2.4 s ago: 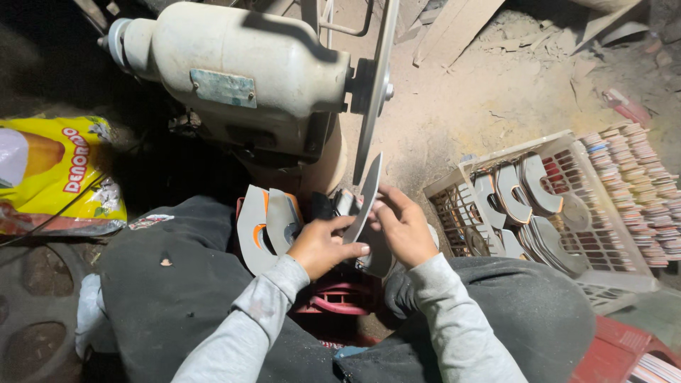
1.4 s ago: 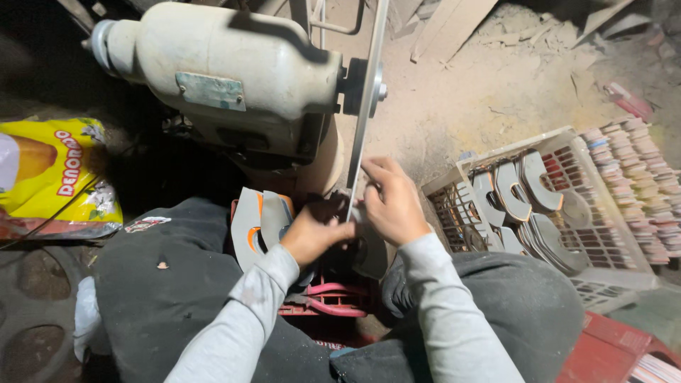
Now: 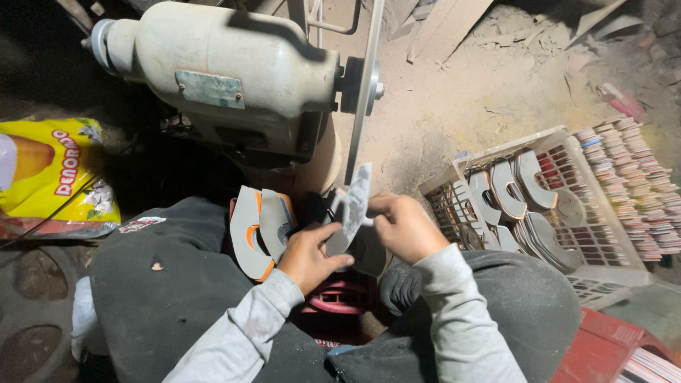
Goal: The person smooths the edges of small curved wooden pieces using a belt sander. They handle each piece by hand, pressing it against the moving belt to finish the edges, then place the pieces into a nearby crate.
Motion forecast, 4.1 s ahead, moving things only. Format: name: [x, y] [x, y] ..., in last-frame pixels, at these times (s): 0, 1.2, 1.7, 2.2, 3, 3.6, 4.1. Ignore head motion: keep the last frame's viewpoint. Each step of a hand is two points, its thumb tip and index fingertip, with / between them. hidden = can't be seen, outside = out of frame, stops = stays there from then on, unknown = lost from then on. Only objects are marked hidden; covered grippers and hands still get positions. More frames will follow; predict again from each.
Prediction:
curved grey piece with mottled white face: [353, 207] [372, 236] [357, 178] [350, 198] [349, 211] [346, 200] [347, 195]
left hand: [349, 260]/[340, 226] [385, 282]/[363, 254] [362, 222]/[369, 214] [354, 236]/[363, 223] [357, 253]/[358, 238] [348, 230]/[356, 217] [352, 214]/[358, 214]
right hand: [378, 217]/[360, 201] [396, 233]/[394, 210] [374, 179]/[363, 158] [371, 196]/[356, 175] [377, 204]/[361, 193] [365, 186]/[353, 166] [371, 177]/[357, 155]

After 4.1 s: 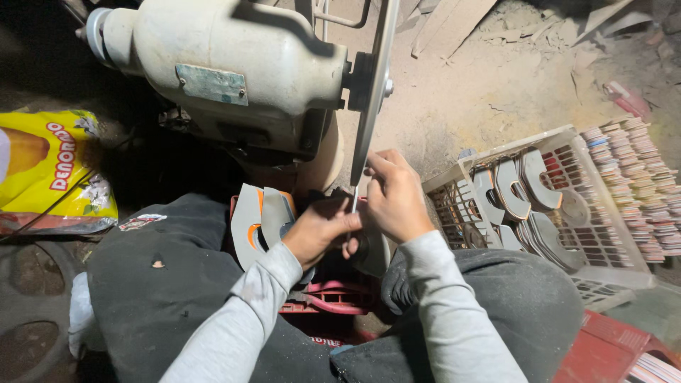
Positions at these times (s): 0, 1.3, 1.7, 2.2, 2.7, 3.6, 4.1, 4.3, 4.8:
curved grey piece with mottled white face: [355, 198] [357, 213] [366, 192] [358, 214] [359, 234] [356, 198] [362, 202] [355, 203] [356, 197]
left hand: [361, 217]/[366, 217] [358, 261]/[343, 229] [369, 240]/[371, 232] [357, 256]/[350, 231] [344, 254]/[350, 215] [362, 229]/[369, 205] [354, 255]/[356, 215] [356, 245]/[367, 209] [359, 240]/[363, 210]
right hand: [381, 180]/[366, 157] [406, 214]/[385, 210] [395, 191]/[376, 175] [398, 206]/[376, 196] [386, 234]/[378, 221] [379, 179]/[367, 152] [390, 204]/[374, 184] [378, 188]/[366, 161] [380, 188]/[367, 162]

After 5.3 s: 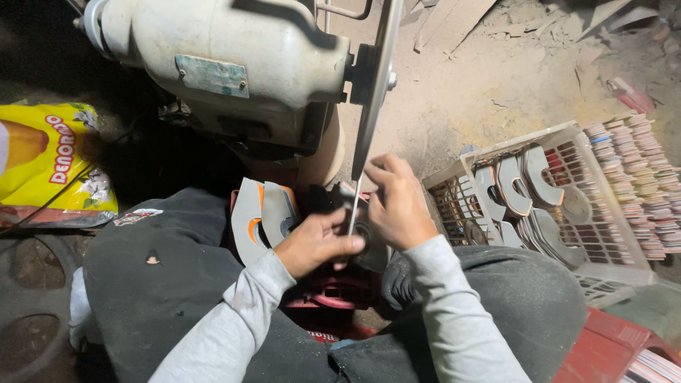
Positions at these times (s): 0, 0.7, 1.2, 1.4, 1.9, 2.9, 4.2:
curved grey piece with mottled white face: [355, 202] [360, 187] [373, 217] [374, 210] [343, 211] [356, 215] hidden
curved plain grey piece: [273, 213] [273, 213] [273, 213] [273, 213] [274, 223] [376, 240] [356, 197]
left hand: [359, 244]/[369, 223] [365, 207]/[369, 199] [372, 278]/[364, 251] [365, 264]/[355, 233] [316, 217]/[310, 196] [355, 252]/[361, 276] [357, 218]/[363, 208]
right hand: [378, 192]/[364, 169] [378, 172]/[365, 132] [382, 228]/[383, 204] [392, 215]/[392, 199] [358, 239]/[359, 223] [408, 220]/[402, 214] [380, 178]/[369, 154]

